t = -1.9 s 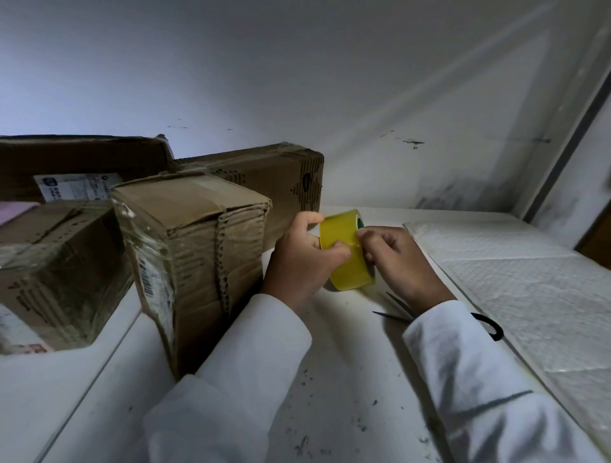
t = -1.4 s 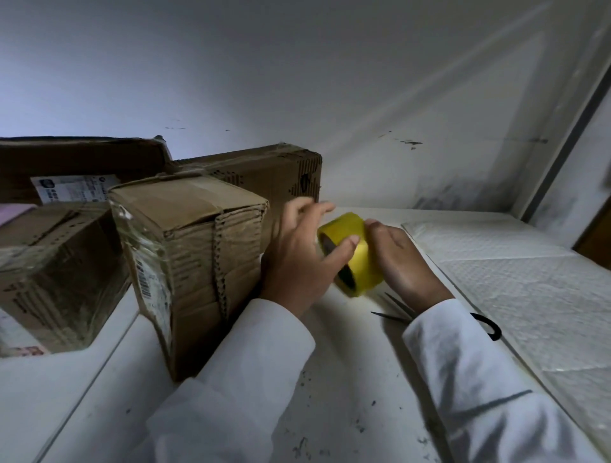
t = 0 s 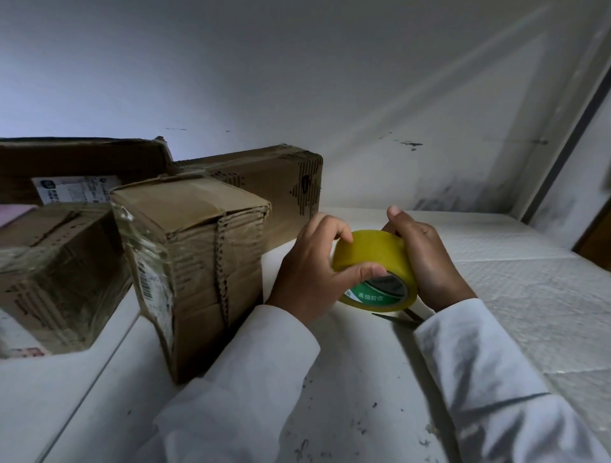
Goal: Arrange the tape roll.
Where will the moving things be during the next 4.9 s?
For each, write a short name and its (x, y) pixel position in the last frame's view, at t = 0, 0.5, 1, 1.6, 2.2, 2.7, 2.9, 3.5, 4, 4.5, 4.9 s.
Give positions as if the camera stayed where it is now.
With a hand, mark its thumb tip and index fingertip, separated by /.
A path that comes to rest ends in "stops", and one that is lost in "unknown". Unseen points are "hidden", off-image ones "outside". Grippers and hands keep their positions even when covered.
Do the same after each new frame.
yellow tape roll: (374, 271) (345, 237) (329, 237) (340, 254) (353, 240) (352, 247) (353, 247) (353, 248) (349, 247) (348, 247) (344, 246)
left hand: (382, 263)/(353, 237) (370, 245)/(322, 217) (351, 228)/(306, 213) (324, 214)/(337, 232) (359, 265)/(352, 251) (360, 255)/(346, 232) (350, 250)/(341, 236) (344, 246)/(337, 243) (344, 241)/(337, 234) (346, 244)/(340, 248) (345, 238)/(337, 233)
right hand: (388, 204)/(383, 239) (370, 211)/(353, 208) (357, 219)/(351, 208) (361, 229)/(350, 209) (366, 221)/(364, 231) (351, 229)/(349, 231) (351, 226)/(349, 230) (344, 229)/(349, 237) (339, 233)/(341, 237) (341, 235)/(338, 241) (357, 215)/(353, 245)

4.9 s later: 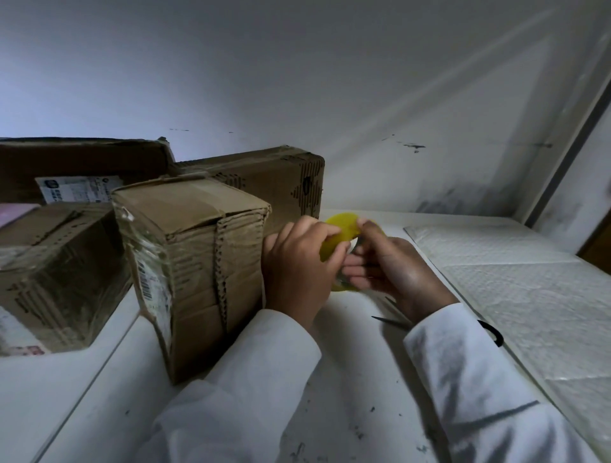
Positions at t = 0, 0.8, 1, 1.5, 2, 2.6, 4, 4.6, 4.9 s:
yellow tape roll: (344, 248) (359, 251) (361, 252) (362, 252) (362, 252) (367, 254) (368, 255) (360, 258) (360, 258)
left hand: (345, 240)/(337, 235) (353, 244)/(343, 239) (354, 242)/(344, 240) (351, 244)/(344, 242) (353, 244)/(339, 246) (355, 252)/(340, 240) (373, 259)/(358, 204) (361, 245)/(350, 226) (333, 231)/(341, 229)
right hand: (357, 217)/(354, 247) (370, 227)/(362, 218) (369, 228)/(365, 224) (373, 228)/(368, 227) (374, 227)/(370, 227) (384, 219)/(378, 227) (365, 224)/(345, 242) (354, 215)/(333, 240) (356, 219)/(328, 247)

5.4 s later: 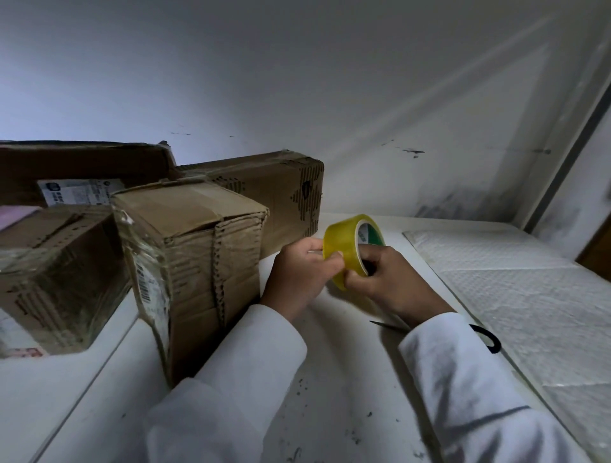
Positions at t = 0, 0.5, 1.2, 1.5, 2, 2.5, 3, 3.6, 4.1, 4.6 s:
yellow tape roll: (353, 252) (350, 253) (352, 265) (357, 269) (369, 274) (370, 275) (371, 267) (353, 275) (353, 256) (351, 253)
left hand: (337, 251)/(338, 246) (350, 243)/(334, 241) (344, 238)/(348, 224) (352, 246)/(359, 221) (372, 271)/(353, 238) (374, 268)/(353, 237) (363, 247)/(348, 225) (353, 245)/(345, 231) (358, 252)/(347, 220) (354, 267)/(349, 251)
right hand: (342, 272)/(338, 277) (339, 282)/(340, 287) (348, 241)/(342, 259) (355, 219)/(345, 264) (390, 211)/(378, 245) (383, 212)/(381, 246) (398, 210)/(389, 235) (360, 225)/(349, 243) (351, 227)/(341, 237) (365, 226)/(345, 232)

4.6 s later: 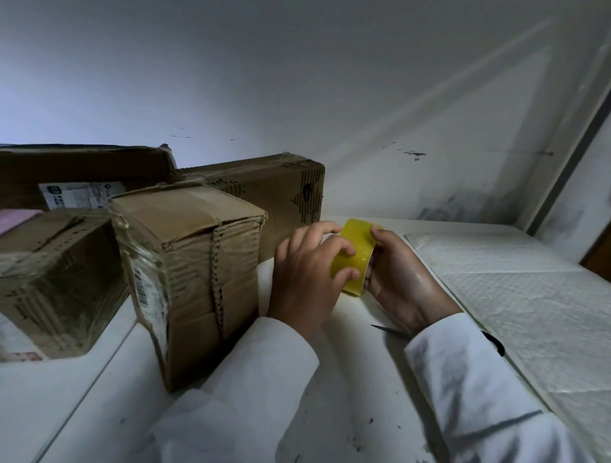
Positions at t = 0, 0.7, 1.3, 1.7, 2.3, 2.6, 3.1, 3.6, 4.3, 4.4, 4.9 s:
yellow tape roll: (351, 257) (368, 252) (366, 251) (364, 258) (366, 258) (370, 257) (366, 258) (359, 257) (356, 265) stops
left hand: (355, 271)/(350, 254) (358, 253)/(345, 244) (352, 246)/(349, 226) (345, 247)/(340, 239) (346, 251)/(339, 252) (348, 251)/(337, 254) (344, 248)/(337, 246) (366, 261)/(349, 231) (360, 265)/(336, 261) (362, 265)/(335, 266) (359, 265)/(338, 253)
right hand: (366, 230)/(345, 235) (348, 238)/(360, 241) (347, 230)/(348, 231) (337, 239)/(348, 245) (364, 222)/(358, 239) (366, 223)/(365, 241) (366, 223)/(357, 237) (384, 222)/(357, 226) (375, 227)/(356, 237) (380, 226)/(367, 239) (374, 227)/(364, 242)

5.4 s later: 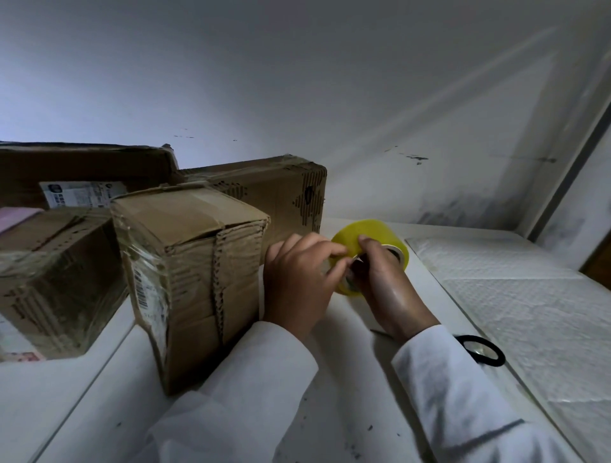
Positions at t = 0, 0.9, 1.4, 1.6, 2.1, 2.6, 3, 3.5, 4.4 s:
yellow tape roll: (368, 256) (353, 258) (349, 260) (353, 259) (358, 257) (362, 256) (362, 256) (360, 254) (358, 253)
left hand: (347, 255)/(345, 252) (347, 247)/(339, 245) (332, 243)/(331, 251) (334, 247)/(331, 254) (349, 255)/(337, 250) (333, 255)/(330, 259) (337, 253)/(333, 254) (338, 255)/(335, 258) (335, 249)/(335, 257)
right hand: (355, 236)/(352, 252) (352, 232)/(317, 254) (369, 223)/(315, 243) (375, 223)/(322, 242) (347, 236)/(319, 244) (340, 240)/(322, 249) (341, 240)/(319, 246) (346, 236)/(322, 242) (345, 237)/(322, 240)

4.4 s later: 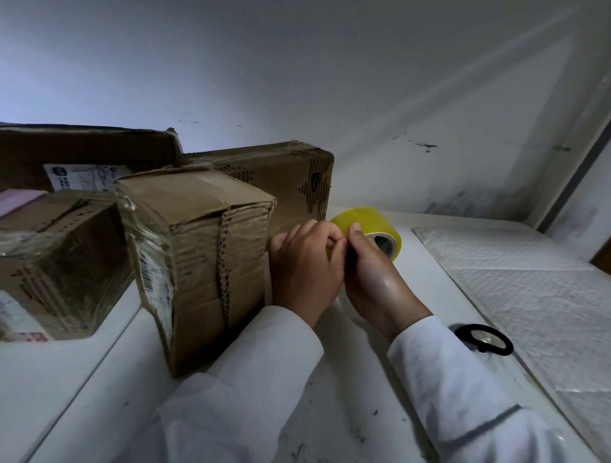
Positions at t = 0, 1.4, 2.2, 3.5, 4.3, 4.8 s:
right hand: (351, 223)/(328, 228) (366, 217)/(330, 225) (355, 222)/(325, 230) (362, 218)/(333, 228) (363, 219)/(328, 229) (360, 223)/(324, 233)

